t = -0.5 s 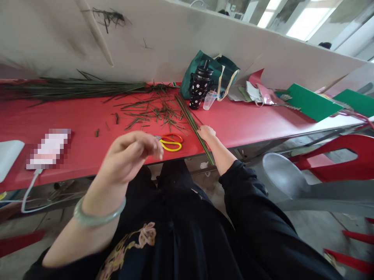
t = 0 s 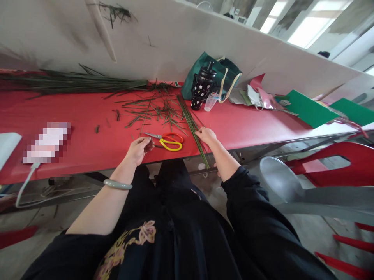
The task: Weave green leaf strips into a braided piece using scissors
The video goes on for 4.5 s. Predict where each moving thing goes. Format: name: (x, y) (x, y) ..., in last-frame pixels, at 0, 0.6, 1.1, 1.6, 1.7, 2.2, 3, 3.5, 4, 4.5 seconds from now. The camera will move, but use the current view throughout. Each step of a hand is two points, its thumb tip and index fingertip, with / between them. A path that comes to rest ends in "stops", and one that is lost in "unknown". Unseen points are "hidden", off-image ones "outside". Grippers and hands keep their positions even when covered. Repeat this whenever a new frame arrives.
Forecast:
small bunch of green palm leaves: (194, 129) (196, 128) (198, 128) (193, 125) (192, 125) (165, 122) (163, 123) (163, 111) (160, 115) (169, 110)
single long green leaf strip: hidden hidden hidden hidden hidden hidden hidden hidden (147, 108) (154, 111)
left hand: (151, 139)/(150, 141) (150, 140)/(150, 141) (150, 140)/(149, 142) (152, 141)/(151, 142) (154, 140)/(153, 143) (172, 136)/(170, 135) (163, 137)/(163, 138) (162, 134)/(162, 136) (160, 136)/(160, 138) (164, 137)/(164, 140)

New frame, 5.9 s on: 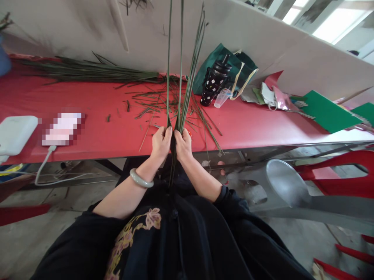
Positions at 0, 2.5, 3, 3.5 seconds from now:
small bunch of green palm leaves: (185, 105) (292, 116) (200, 115) (207, 123)
single long green leaf strip: (168, 105) (82, 123) (132, 104) (135, 102)
left hand: (171, 128)/(169, 136) (102, 110)/(105, 118) (141, 122)/(142, 128) (154, 125)/(156, 130)
right hand: (176, 130)/(176, 134) (277, 117)/(270, 114) (197, 121)/(200, 116) (163, 128)/(162, 131)

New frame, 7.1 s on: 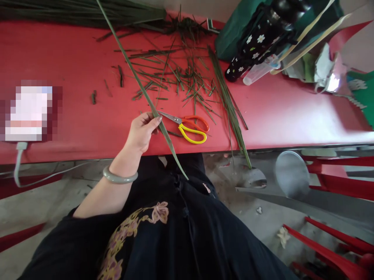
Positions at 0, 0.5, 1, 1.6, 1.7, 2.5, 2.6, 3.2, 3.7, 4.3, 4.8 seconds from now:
single long green leaf strip: (148, 101) (161, 113) (170, 118) (163, 109) (162, 110) (162, 112) (162, 113) (162, 118) (159, 123) stops
left hand: (162, 118)/(158, 120) (175, 130)/(169, 131) (184, 141)/(178, 138) (171, 130)/(169, 131) (171, 129)/(169, 129) (172, 128)/(164, 130) (171, 129)/(163, 129) (171, 128)/(164, 129) (166, 127)/(161, 127) (172, 130)/(166, 130) (167, 130)/(165, 131)

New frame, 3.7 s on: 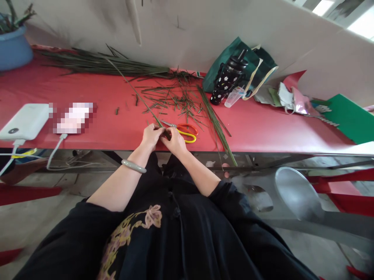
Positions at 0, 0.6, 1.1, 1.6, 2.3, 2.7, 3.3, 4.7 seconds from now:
left hand: (165, 129)/(161, 130) (169, 129)/(165, 131) (165, 129)/(164, 131) (156, 121)/(156, 129) (166, 130)/(166, 133) (162, 126)/(160, 129) (166, 129)/(166, 133) (163, 131)/(161, 130)
right hand: (163, 137)/(165, 131) (165, 134)/(163, 136) (169, 129)/(168, 134) (165, 135)/(165, 137) (171, 129)/(169, 134) (168, 132)/(168, 137) (170, 129)/(169, 133) (167, 132)/(166, 136)

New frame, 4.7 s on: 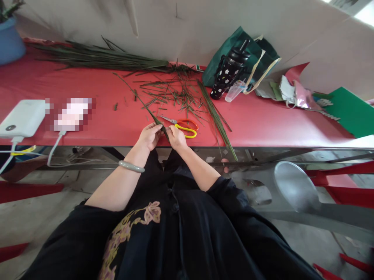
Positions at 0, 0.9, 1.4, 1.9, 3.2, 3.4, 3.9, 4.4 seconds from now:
left hand: (162, 126)/(160, 125) (154, 121)/(153, 123) (148, 119)/(147, 122) (156, 120)/(153, 123) (167, 128)/(163, 131) (164, 126)/(163, 129) (165, 128)/(162, 131) (161, 126)/(159, 128)

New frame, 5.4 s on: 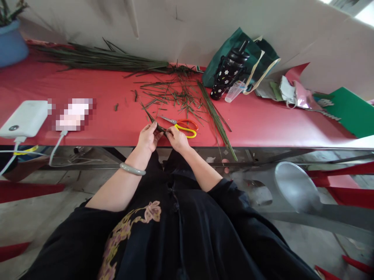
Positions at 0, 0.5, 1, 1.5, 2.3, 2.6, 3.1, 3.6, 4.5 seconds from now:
left hand: (158, 122)/(155, 126) (165, 126)/(163, 129) (157, 124)/(159, 127) (152, 122)/(154, 125) (166, 129)/(164, 128) (160, 126)/(157, 128) (144, 120)/(146, 122) (134, 116)/(139, 118) (149, 119)/(148, 120)

